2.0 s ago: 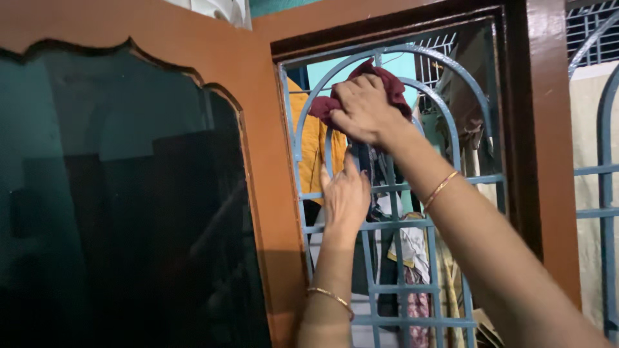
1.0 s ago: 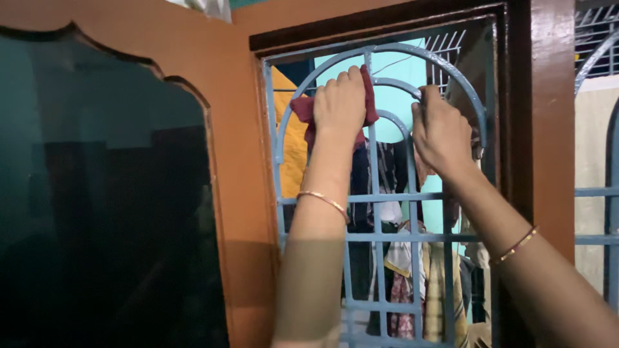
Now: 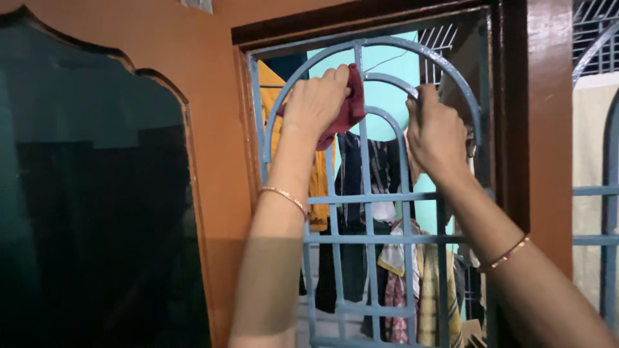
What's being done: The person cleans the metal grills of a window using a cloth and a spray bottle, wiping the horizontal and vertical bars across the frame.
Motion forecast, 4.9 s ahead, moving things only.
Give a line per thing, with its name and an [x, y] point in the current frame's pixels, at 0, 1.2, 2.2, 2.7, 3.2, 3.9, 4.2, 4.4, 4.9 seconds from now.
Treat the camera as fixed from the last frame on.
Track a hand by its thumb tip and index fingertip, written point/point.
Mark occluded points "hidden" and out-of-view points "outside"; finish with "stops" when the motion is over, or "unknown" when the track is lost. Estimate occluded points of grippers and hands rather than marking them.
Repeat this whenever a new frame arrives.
maroon cloth: [334, 106] [316, 153] [315, 164] [301, 40] [311, 82] [310, 89] [308, 93] [309, 92] [297, 107]
left hand: [348, 90]/[337, 80] [316, 147]/[299, 129] [318, 160]/[296, 143] [313, 31]/[321, 8] [315, 69]/[307, 61] [311, 77]/[298, 67] [315, 72]/[298, 75] [313, 78]/[296, 72] [292, 103]/[288, 80]
right hand: [409, 103]/[418, 96] [412, 104]/[421, 98] [413, 104]/[422, 101] [419, 103]/[431, 99] [415, 104]/[428, 100] stops

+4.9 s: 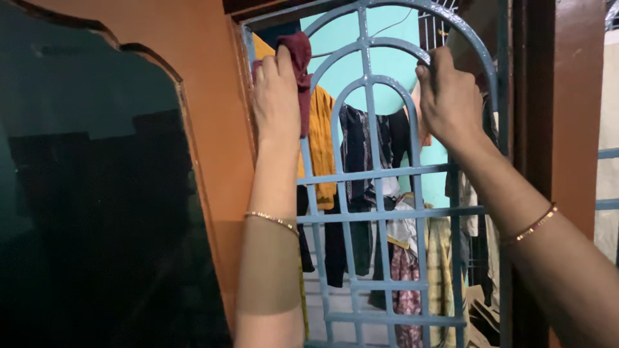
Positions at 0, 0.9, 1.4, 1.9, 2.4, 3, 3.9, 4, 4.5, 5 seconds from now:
maroon cloth: [292, 77] [294, 74] [312, 43] [297, 67] [316, 46] [288, 74] [313, 155] [289, 175] [282, 160] [278, 169]
left hand: [287, 74]/[281, 48] [288, 64]/[286, 44] [323, 23]/[302, 26] [288, 65]/[288, 56] [324, 29]/[304, 36] [291, 73]/[290, 47] [255, 182]/[241, 142] [263, 186]/[249, 158] [289, 237]/[266, 198] [329, 234]/[301, 204]
right hand: [420, 68]/[430, 61] [424, 62]/[432, 53] [424, 62]/[432, 56] [425, 63]/[432, 59] [425, 65]/[434, 58] [435, 74]/[441, 49] [329, 183]/[330, 129] [286, 194]/[276, 171] [274, 171]/[279, 165] [270, 169]/[275, 169]

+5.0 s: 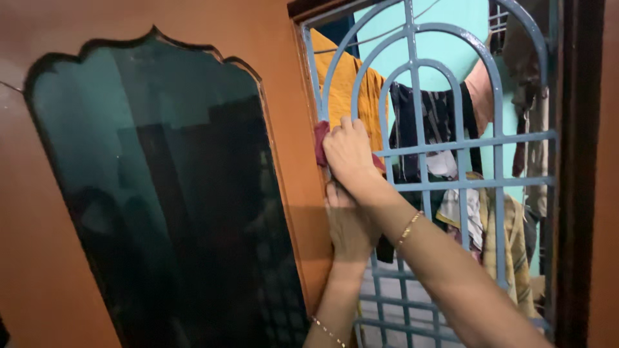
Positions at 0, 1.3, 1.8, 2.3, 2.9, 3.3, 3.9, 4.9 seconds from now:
maroon cloth: [339, 147] [377, 145] [371, 143] [378, 145] [370, 154] [378, 165] [412, 158] [415, 166]
left hand: [385, 200]/[361, 175] [375, 202]/[358, 188] [373, 206]/[354, 184] [376, 205]/[359, 185] [374, 199]/[359, 188] [376, 206]/[365, 182] [374, 207]/[357, 184] [375, 205]/[360, 184]
right hand: [332, 147]/[336, 147] [359, 171]/[347, 143] [367, 165]/[334, 124] [363, 165]/[347, 122] [357, 157]/[345, 120] [367, 177]/[351, 149] [399, 162]/[399, 113] [398, 165]/[393, 127]

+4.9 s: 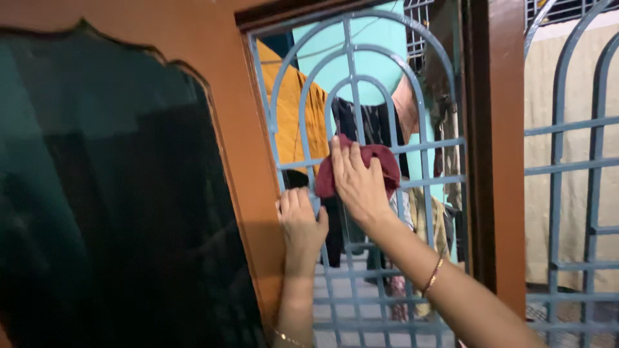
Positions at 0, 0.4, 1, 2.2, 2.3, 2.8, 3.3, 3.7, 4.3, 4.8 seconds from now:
maroon cloth: [358, 169] [350, 165] [386, 161] [387, 169] [379, 159] [396, 177] [415, 161] [416, 163] [412, 162] [445, 145]
left hand: [324, 208]/[308, 189] [322, 209]/[306, 190] [330, 203]/[309, 189] [364, 194]/[344, 186] [365, 191]/[343, 186] [367, 192]/[343, 187] stops
right hand: [343, 169]/[337, 134] [331, 174]/[338, 124] [380, 172]/[376, 149] [379, 171]/[378, 143] [373, 172]/[377, 161] [399, 187]/[392, 146] [411, 174]/[404, 142] [411, 173]/[406, 143] [406, 170]/[402, 141] [437, 147]/[440, 128]

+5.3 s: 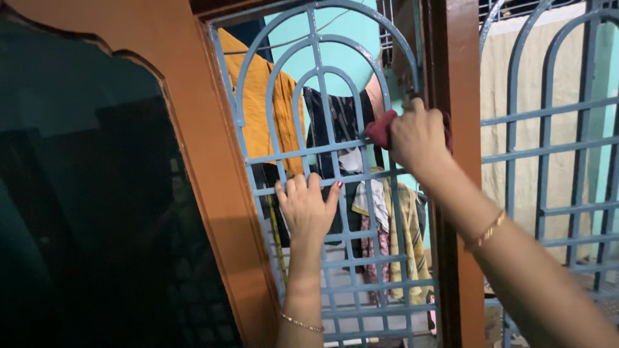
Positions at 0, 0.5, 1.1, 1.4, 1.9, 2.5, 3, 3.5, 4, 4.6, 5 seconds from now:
maroon cloth: [404, 131] [408, 135] [395, 210] [395, 192] [395, 200] [394, 195] [412, 242] [367, 214] [368, 219] [375, 258] [377, 296]
left hand: [339, 183]/[317, 184] [339, 182]/[317, 182] [340, 184]/[318, 185] [339, 183]/[317, 183] [339, 183]/[317, 182] [339, 181]/[316, 179] [332, 186]/[319, 178] [325, 188]/[317, 176] [327, 189]/[317, 178] [330, 211]/[320, 192] [374, 331]/[366, 295]
right hand: [400, 144]/[408, 138] [394, 141]/[403, 132] [377, 229]/[397, 206] [382, 187]/[381, 186] [385, 194]/[387, 192] [386, 194]/[385, 189] [398, 237]/[401, 221] [364, 232]/[361, 199] [363, 225]/[358, 197] [375, 251]/[371, 233] [363, 256]/[360, 265]

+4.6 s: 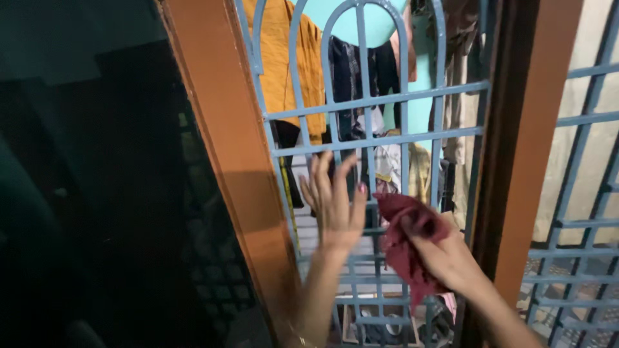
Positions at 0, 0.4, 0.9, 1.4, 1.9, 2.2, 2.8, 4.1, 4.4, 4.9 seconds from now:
maroon cloth: [411, 237] [406, 274] [383, 319] [404, 316] [384, 266] [347, 256] [348, 177] [346, 182] [354, 176] [340, 187]
left hand: [361, 181]/[351, 158] [401, 310]/[392, 271] [353, 286]/[357, 277] [366, 288]/[370, 278] [329, 272]/[358, 260] [318, 255]/[335, 233] [344, 169]/[334, 168] [344, 166]/[339, 164] [350, 164]/[340, 160] [345, 191]/[337, 177]
right hand: [413, 231]/[407, 208] [393, 231]/[388, 239] [398, 295]/[396, 293] [423, 297]/[424, 286] [358, 283]/[356, 268] [429, 187]/[427, 185] [420, 175]/[417, 176] [424, 174]/[421, 177] stops

